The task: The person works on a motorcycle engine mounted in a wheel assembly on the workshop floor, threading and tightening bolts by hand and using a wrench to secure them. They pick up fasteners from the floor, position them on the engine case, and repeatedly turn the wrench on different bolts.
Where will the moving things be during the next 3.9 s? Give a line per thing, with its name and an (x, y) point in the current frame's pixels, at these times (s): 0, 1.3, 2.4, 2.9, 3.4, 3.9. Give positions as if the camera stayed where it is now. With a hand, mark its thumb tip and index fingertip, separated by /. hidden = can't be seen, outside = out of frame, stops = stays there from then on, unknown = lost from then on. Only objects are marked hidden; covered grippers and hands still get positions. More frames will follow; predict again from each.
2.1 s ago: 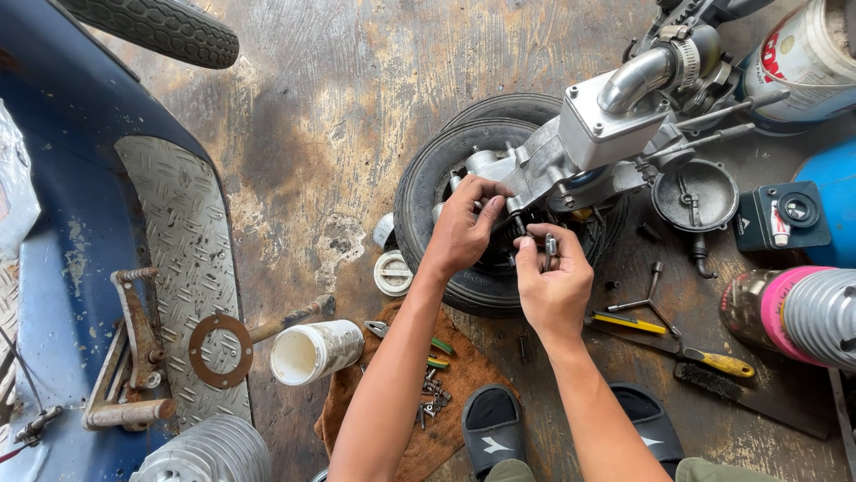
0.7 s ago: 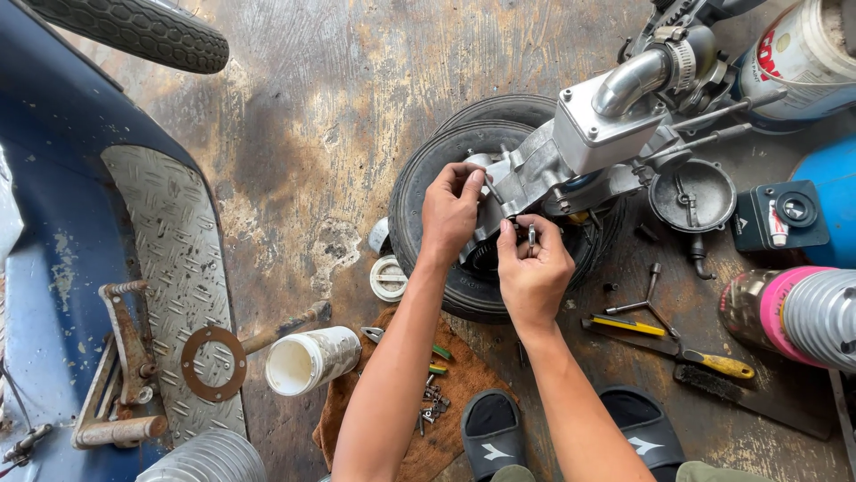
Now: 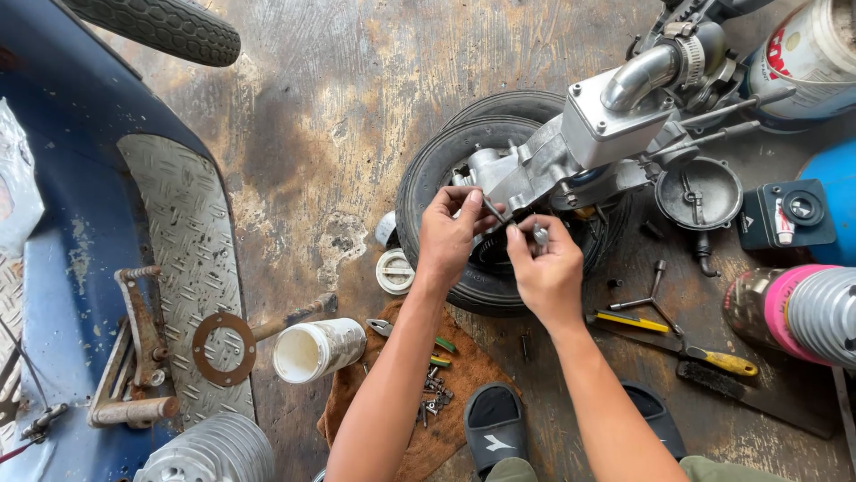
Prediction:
silver open-end wrench: (540, 241) (606, 366) (575, 343) (560, 325) (561, 312) (559, 298)
long steel bolt: (494, 210) (545, 351) (469, 228) (487, 241) (505, 254) (503, 254)
small steel nut: (510, 225) (558, 353) (542, 317) (525, 304) (529, 287) (523, 275)
left hand: (474, 192)/(479, 193) (551, 365)/(545, 341) (463, 218)/(460, 211) (484, 204)/(483, 200) (490, 234)/(498, 225) (510, 273)/(492, 220)
right hand: (511, 233)/(517, 234) (566, 364)/(563, 359) (547, 322)/(546, 319) (530, 310)/(529, 307) (533, 292)/(532, 290) (528, 282)/(529, 279)

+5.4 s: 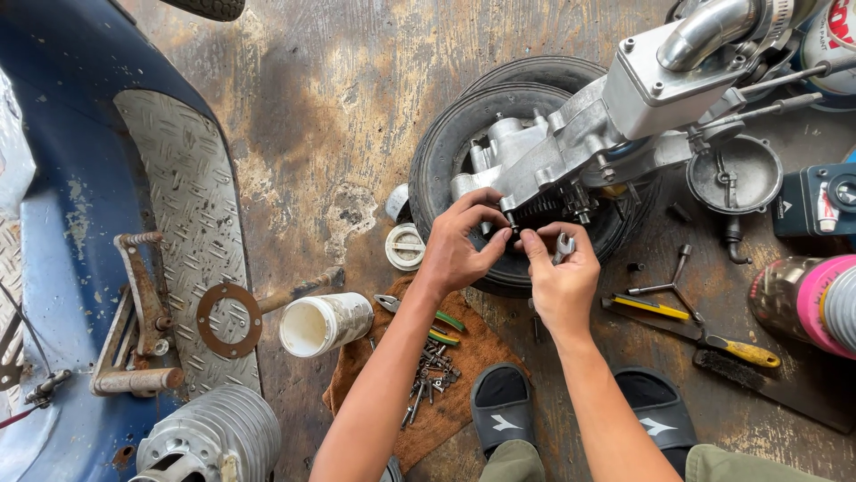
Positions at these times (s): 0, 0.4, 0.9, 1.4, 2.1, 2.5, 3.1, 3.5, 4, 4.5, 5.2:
silver open-end wrench: (559, 257) (549, 252) (545, 253) (542, 257) (529, 253) (533, 251) (532, 250) (535, 252) (529, 250) (520, 243) (528, 284)
left hand: (508, 229)/(506, 223) (493, 218)/(502, 197) (491, 216)/(506, 187) (492, 214)/(509, 187) (489, 213)/(510, 189) stops
right hand: (526, 234)/(537, 233) (514, 241)/(524, 232) (516, 239)/(526, 235) (514, 241)/(524, 236) (519, 231)/(519, 243) (519, 229)/(518, 246) (503, 240)/(519, 239) (517, 233)/(508, 248) (533, 262)/(537, 244) (522, 251)/(522, 244) (529, 239)/(511, 234)

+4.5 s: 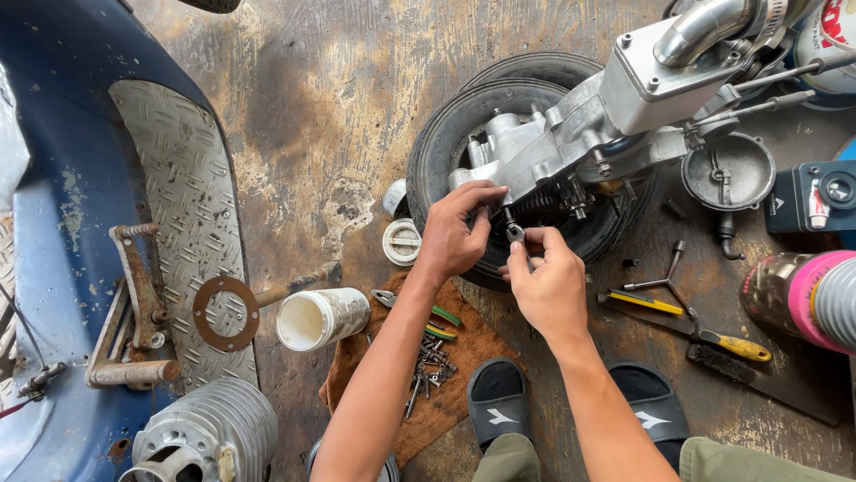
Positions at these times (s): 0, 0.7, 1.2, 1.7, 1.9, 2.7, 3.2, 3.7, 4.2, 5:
silver open-end wrench: (518, 240) (525, 281) (520, 239) (517, 237) (516, 235) (525, 283) (527, 280) (518, 277) (533, 228) (569, 227)
right hand: (520, 247)/(520, 241) (526, 236)/(509, 230) (521, 244)/(519, 229) (520, 244)/(519, 226) (516, 242)/(517, 224) (521, 236)/(511, 232) (520, 233)/(505, 236) (526, 230)/(503, 234) (537, 235)/(534, 227) (530, 227)/(527, 221)

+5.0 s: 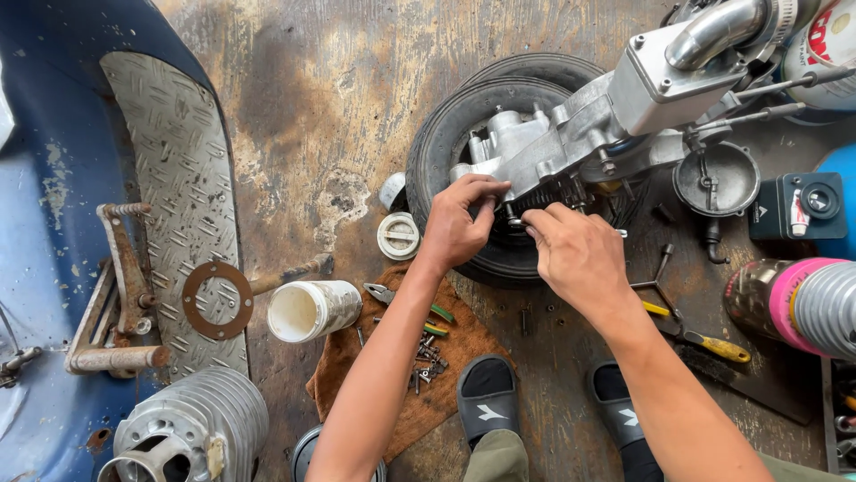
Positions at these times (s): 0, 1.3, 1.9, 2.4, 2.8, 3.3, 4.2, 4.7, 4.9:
silver open-end wrench: (568, 228) (482, 260) (521, 250) (574, 235) (575, 225) (579, 219) (568, 234) (500, 262) (498, 265)
right hand: (531, 226)/(527, 220) (510, 234)/(504, 227) (525, 248)/(518, 247) (531, 226)/(538, 222) (533, 222)/(533, 211) (538, 221)/(536, 213) (524, 229)/(523, 223) (519, 227)/(504, 223) (513, 235)/(498, 232)

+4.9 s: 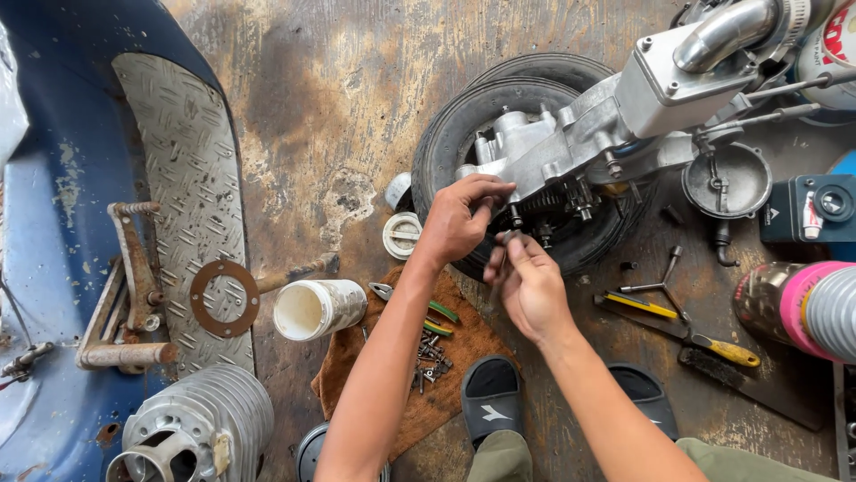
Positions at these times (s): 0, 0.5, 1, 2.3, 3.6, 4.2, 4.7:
silver open-end wrench: (500, 268) (577, 237) (563, 239) (523, 264) (533, 242) (571, 233) (566, 229)
right hand: (515, 239)/(500, 235) (533, 222)/(529, 221) (530, 232)/(523, 225) (525, 234)/(511, 231) (536, 253)/(536, 238) (538, 228)/(530, 223) (532, 226)/(523, 222)

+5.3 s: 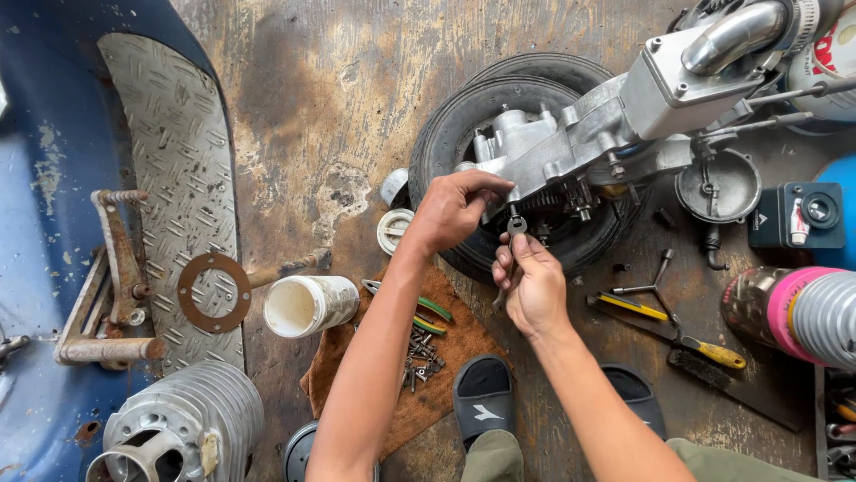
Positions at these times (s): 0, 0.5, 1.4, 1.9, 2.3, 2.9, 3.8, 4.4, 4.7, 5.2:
silver open-end wrench: (510, 265) (494, 261) (534, 226) (534, 226) (539, 224) (535, 223) (532, 224) (531, 223) (532, 224) (543, 245)
right hand: (522, 234)/(506, 235) (520, 236)/(497, 238) (548, 231)/(542, 226) (542, 233)/(537, 225) (546, 232)/(540, 224) (542, 230)/(537, 224) (536, 231)/(530, 220) (535, 230)/(528, 218) (538, 231)/(531, 219) (538, 248)/(548, 238)

